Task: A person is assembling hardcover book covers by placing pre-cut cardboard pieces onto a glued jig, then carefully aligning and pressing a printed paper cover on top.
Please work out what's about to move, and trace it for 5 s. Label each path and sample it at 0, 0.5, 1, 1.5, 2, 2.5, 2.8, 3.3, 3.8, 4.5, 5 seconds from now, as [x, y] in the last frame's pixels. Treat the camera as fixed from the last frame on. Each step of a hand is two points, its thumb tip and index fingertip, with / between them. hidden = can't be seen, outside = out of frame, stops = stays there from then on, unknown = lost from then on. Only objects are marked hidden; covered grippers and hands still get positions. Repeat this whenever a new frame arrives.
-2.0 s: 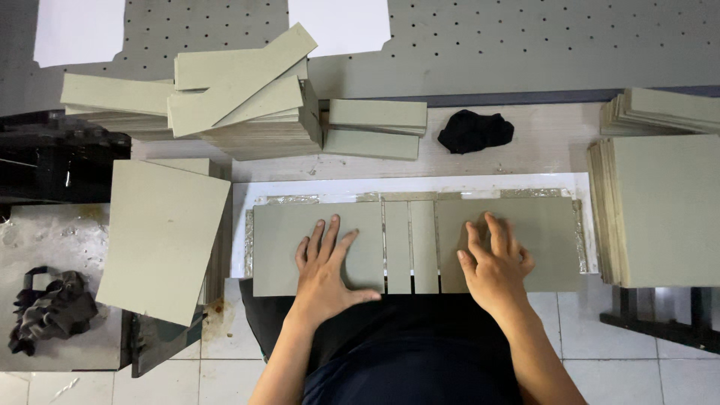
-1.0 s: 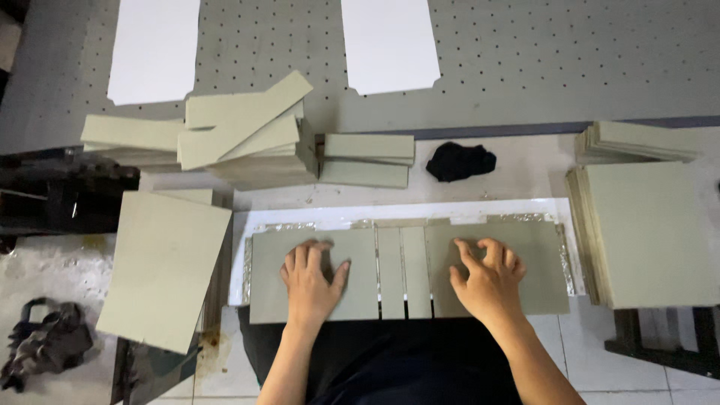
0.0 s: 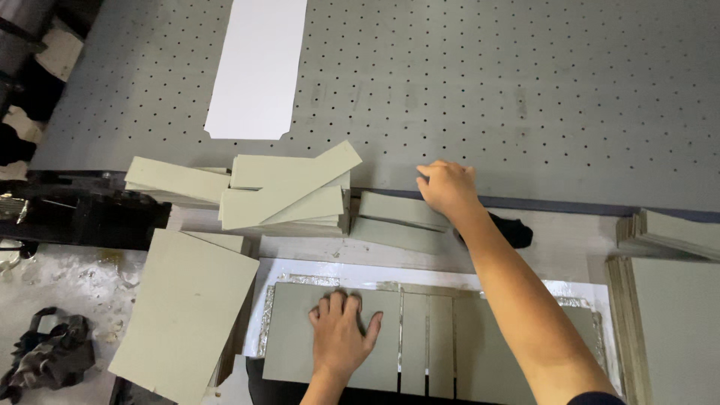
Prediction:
red printed cover sheet with white back: [257, 65] [257, 65] [257, 65] [257, 65] [257, 65] [257, 65] [257, 65] [435, 41] [466, 12] outside hidden
left hand: [380, 317]/[357, 311] [379, 316]/[358, 308] [379, 315]/[358, 311] [380, 317]/[359, 309] [381, 320]/[358, 310] [381, 319]/[359, 309] [381, 318]/[358, 309] [380, 320]/[357, 310] [379, 319]/[357, 311] [371, 295]/[378, 272] [481, 219]/[460, 198]
right hand: [423, 178]/[418, 170] [437, 181]/[441, 172] [407, 235]/[412, 190] [388, 160]/[376, 147] [351, 146]/[348, 139] [361, 146]/[343, 123] [383, 148]/[359, 116] [416, 147]/[395, 114] [448, 96]/[429, 81] unknown

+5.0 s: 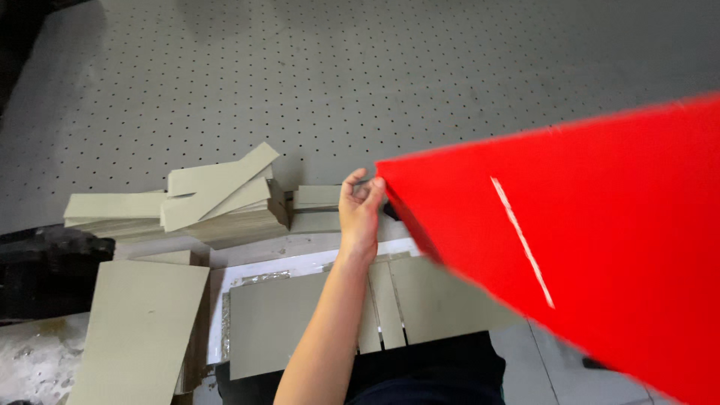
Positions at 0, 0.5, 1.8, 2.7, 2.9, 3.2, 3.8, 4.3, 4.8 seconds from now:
red printed cover sheet with white back: [585, 225] [446, 278] [387, 294] [373, 303] [371, 308] [373, 306] [374, 307] [375, 309] [374, 302]
left hand: [379, 183]/[363, 174] [170, 296]/[162, 295] [209, 314]/[216, 302] [219, 321]/[223, 302] [219, 322]/[228, 303] [219, 309]/[230, 298] [220, 307]/[230, 296] [221, 306]/[228, 297] [246, 301]/[244, 290]

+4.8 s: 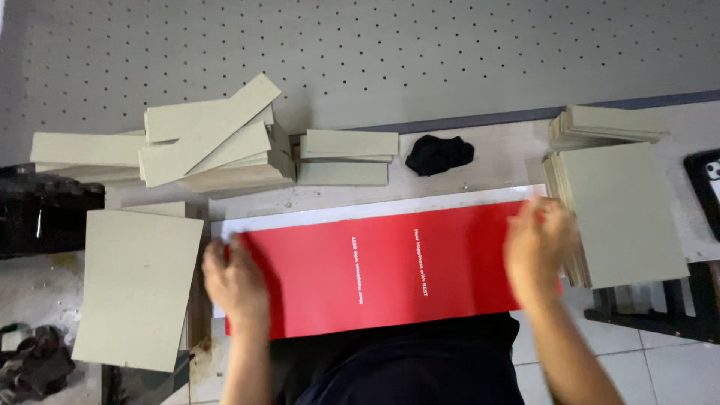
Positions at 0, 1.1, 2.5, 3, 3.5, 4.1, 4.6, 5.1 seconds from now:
red printed cover sheet with white back: [389, 267] [388, 269] [388, 269] [388, 269] [388, 269] [387, 268] [409, 242] outside
large grey cardboard panel: hidden hidden hidden hidden hidden hidden [290, 268] outside
large grey cardboard panel: hidden hidden hidden hidden hidden hidden [533, 220] outside
narrow grey cardboard strip: hidden hidden hidden hidden hidden hidden [399, 244] outside
narrow grey cardboard strip: hidden hidden hidden hidden hidden hidden [437, 235] outside
left hand: [251, 254]/[249, 242] [362, 241]/[355, 209] [376, 261]/[365, 228] [344, 295]/[328, 262] [271, 309]/[235, 275] [254, 337]/[257, 327] [203, 297]/[197, 293] [400, 16]/outside
right hand: [505, 219]/[513, 209] [374, 238]/[393, 196] [373, 266]/[389, 222] [434, 278]/[455, 237] [519, 289]/[526, 240] [514, 293]/[510, 290] [608, 192]/[627, 187] outside

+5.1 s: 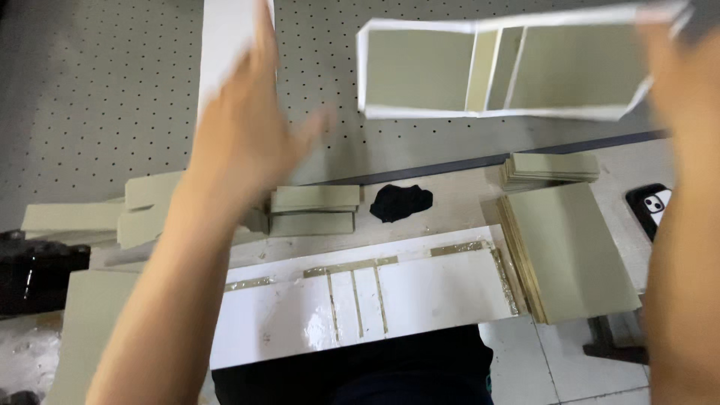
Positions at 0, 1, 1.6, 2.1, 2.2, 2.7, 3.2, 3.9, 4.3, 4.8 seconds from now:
red printed cover sheet with white back: [512, 68] [599, 125] [599, 125] [599, 125] [599, 125] hidden hidden hidden hidden hidden
large grey cardboard panel: [420, 70] [455, 75] hidden hidden hidden hidden hidden hidden hidden hidden
large grey cardboard panel: [579, 65] [586, 100] hidden hidden hidden hidden hidden hidden hidden hidden
narrow grey cardboard strip: [483, 70] [510, 84] hidden hidden hidden hidden hidden hidden hidden hidden
narrow grey cardboard strip: [505, 69] [528, 87] hidden hidden hidden hidden hidden hidden hidden hidden
large grey cardboard panel: [571, 252] [462, 296] [443, 311] stops
large grey cardboard panel: hidden [567, 259] [567, 259] [567, 259] [567, 259] [517, 247] [266, 352] [275, 335] [269, 340] [269, 340]
narrow grey cardboard strip: [316, 196] [316, 196] [316, 196] [316, 196] [316, 196] [316, 196] [316, 196] [316, 196] [312, 206] [355, 241]
left hand: [330, 113]/outside [297, 351]/[302, 332] [301, 355]/[306, 339] [294, 353]/[301, 339] [297, 355]/[303, 339] [282, 355]/[285, 343] outside/[253, 372] [279, 383]/[262, 353] [241, 377]/[237, 352] [256, 388]/[251, 368]
right hand: [649, 12]/[702, 25] [475, 340]/[459, 329] [456, 349]/[441, 341] [499, 309]/[506, 277] [520, 279]/[560, 258] [524, 312]/[515, 277] [280, 400]/[263, 385] [294, 381]/[271, 363] [337, 221]/[330, 199] [385, 260]/[372, 236]

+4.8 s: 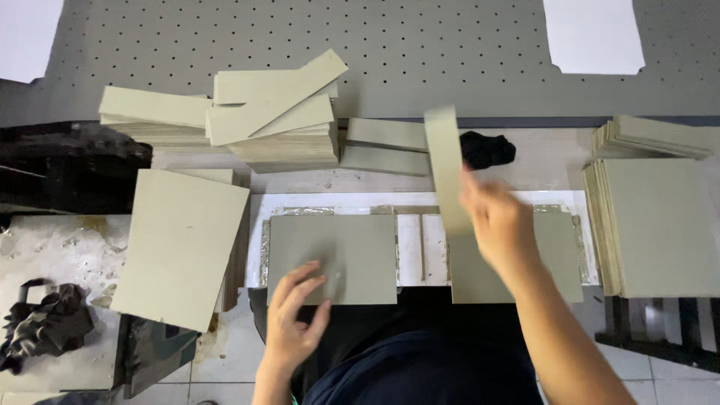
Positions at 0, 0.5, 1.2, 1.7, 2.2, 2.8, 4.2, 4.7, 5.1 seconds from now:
narrow grey cardboard strip: [448, 171] [438, 262] [436, 255] [441, 259] stops
narrow grey cardboard strip: [385, 160] [385, 160] [385, 160] [381, 161] [422, 237] [412, 259] stops
left hand: [327, 300]/[325, 281] [421, 278]/[431, 266] [435, 256]/[436, 238] [411, 277]/[421, 252] [378, 275]/[381, 257] [408, 260]/[416, 246] [411, 261]/[415, 239] unknown
right hand: [467, 199]/[462, 170] [451, 274]/[449, 269] [447, 280]/[446, 279] [406, 173]/[394, 163] [433, 262]/[426, 243] [415, 266]/[413, 271] [427, 264]/[431, 232] [424, 283]/[411, 256] [428, 283]/[413, 254]

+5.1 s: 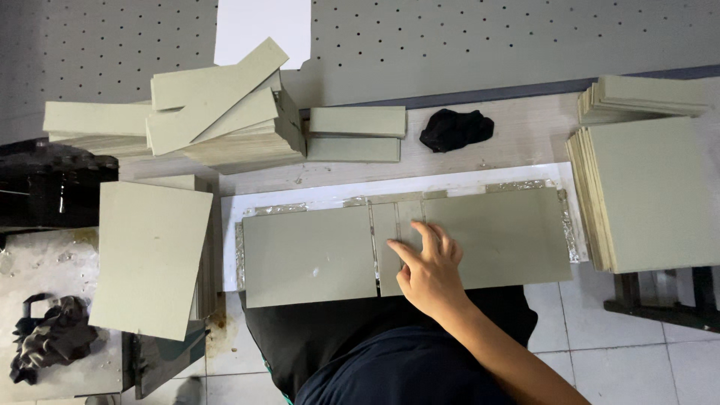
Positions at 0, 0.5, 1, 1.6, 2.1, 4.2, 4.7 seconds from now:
red printed cover sheet with white back: [263, 25] [263, 25] [263, 25] [263, 25] [263, 25] [682, 223] [414, 252]
right hand: [408, 270]/[391, 242] [481, 256]/[475, 234] [467, 260]/[473, 239] [466, 261]/[472, 239] [432, 114]/[424, 95] outside [566, 240]/[554, 199]

